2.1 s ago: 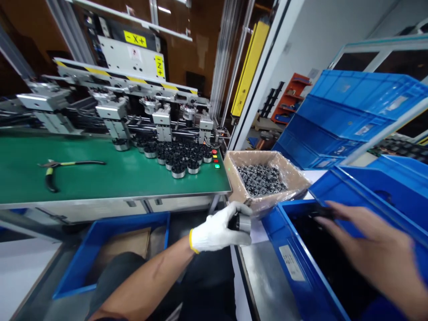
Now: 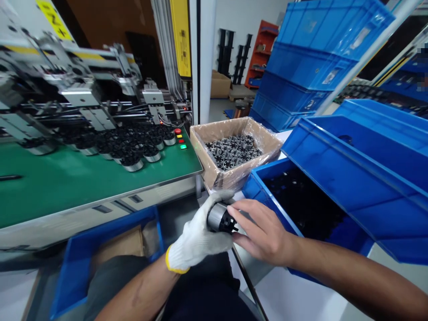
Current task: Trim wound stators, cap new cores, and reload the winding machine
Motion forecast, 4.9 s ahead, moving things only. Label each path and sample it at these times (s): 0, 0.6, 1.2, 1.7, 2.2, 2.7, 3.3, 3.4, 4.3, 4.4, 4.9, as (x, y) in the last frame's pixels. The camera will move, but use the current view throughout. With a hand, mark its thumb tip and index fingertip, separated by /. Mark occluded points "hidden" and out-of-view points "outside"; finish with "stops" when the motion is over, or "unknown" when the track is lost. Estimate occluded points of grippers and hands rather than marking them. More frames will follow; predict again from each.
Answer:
silver stator core: (217, 218) (220, 215) (222, 222) (224, 221) hidden hidden (235, 225) (233, 221) (236, 220) (225, 218) (41, 160)
black plastic end cap: (229, 222) (229, 219) (231, 228) (233, 227) (239, 219) (238, 216) (236, 213) (234, 210) (236, 210) (225, 207) (38, 153)
right hand: (233, 229)/(227, 211) (240, 218)/(233, 216) (239, 225)/(234, 224) (241, 223)/(238, 222) (243, 215)/(243, 216) (256, 210)/(251, 191) (243, 223)/(241, 208) (242, 223)/(240, 204) (245, 221)/(237, 207) (240, 223)/(235, 198) (251, 243)/(229, 228)

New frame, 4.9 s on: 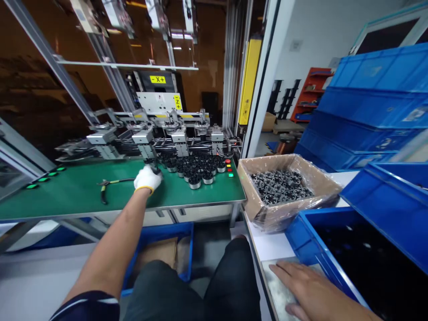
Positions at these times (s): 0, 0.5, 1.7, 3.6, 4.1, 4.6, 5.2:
silver stator core: hidden hidden (263, 217) (305, 297) (295, 275) (273, 249) (256, 242)
black plastic end cap: hidden hidden (331, 214) hidden (285, 272) (269, 258) (250, 239)
black plastic end cap: hidden hidden hidden hidden hidden (361, 225) (270, 248)
left hand: (167, 172)/(158, 173) (244, 161)/(241, 150) (249, 204)/(266, 204) (312, 311)/(311, 285) (300, 304)/(303, 265) (266, 252)/(283, 231) (280, 280)/(271, 225)
right hand: (297, 304)/(269, 270) (342, 270)/(324, 259) (323, 220)/(323, 201) unknown

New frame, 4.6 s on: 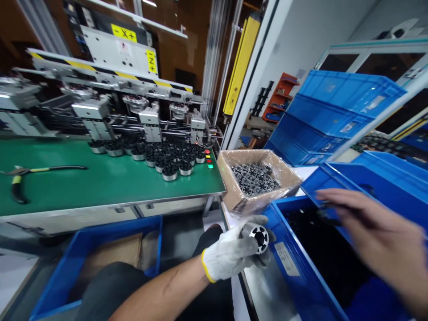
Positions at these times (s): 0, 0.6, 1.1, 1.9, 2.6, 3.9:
silver stator core: (258, 239) (242, 233) (239, 234) (230, 230) (243, 229) (238, 231)
black plastic end cap: (250, 246) (235, 232) (232, 231) (222, 229) (236, 225) hidden
black plastic end cap: (328, 212) (255, 238) (252, 241) (242, 236) (254, 238) (250, 238)
left hand: (254, 243)/(265, 221) (265, 267)/(253, 216) (262, 271)/(249, 215) (240, 248)/(243, 210) (248, 256)/(242, 208) (248, 253)/(240, 209)
right hand: (335, 208)/(322, 201) (265, 247)/(263, 227) (261, 250)/(260, 228) (255, 250)/(260, 221) (268, 243)/(262, 241) (258, 248)/(259, 223)

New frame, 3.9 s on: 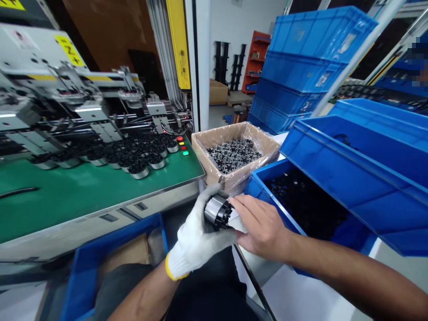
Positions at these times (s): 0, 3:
silver stator core: (215, 210) (227, 198)
black plastic end cap: (225, 215) (234, 200)
left hand: (227, 228)/(215, 189) (232, 198)/(228, 182)
right hand: (231, 222)/(227, 199) (244, 218)/(238, 204)

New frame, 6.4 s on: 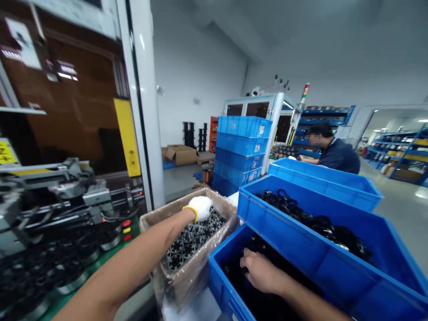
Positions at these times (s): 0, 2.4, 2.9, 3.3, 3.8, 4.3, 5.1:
left hand: (213, 214)/(211, 208) outside outside outside outside outside outside

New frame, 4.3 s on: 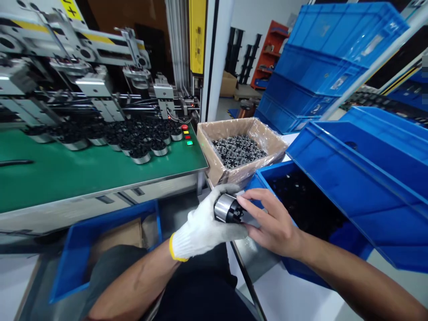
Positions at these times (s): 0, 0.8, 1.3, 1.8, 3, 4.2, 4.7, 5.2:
silver stator core: (224, 208) (219, 206) (227, 205) (244, 194) (231, 206) (74, 145) hidden hidden
black plastic end cap: (235, 212) (233, 209) (246, 209) (241, 191) (253, 196) (62, 134) hidden hidden
left hand: (239, 230)/(233, 191) (229, 222)/(231, 189) (230, 209)/(234, 184) (244, 208)/(236, 185) (228, 218)/(227, 180) (107, 146)/(99, 139) (235, 151)/(233, 146) (246, 155)/(246, 151)
right hand: (244, 215)/(235, 200) (231, 229)/(236, 193) (250, 203)/(244, 198) (260, 206)/(261, 183) (245, 218)/(255, 199) (260, 196)/(252, 186) (276, 206)/(268, 201) unknown

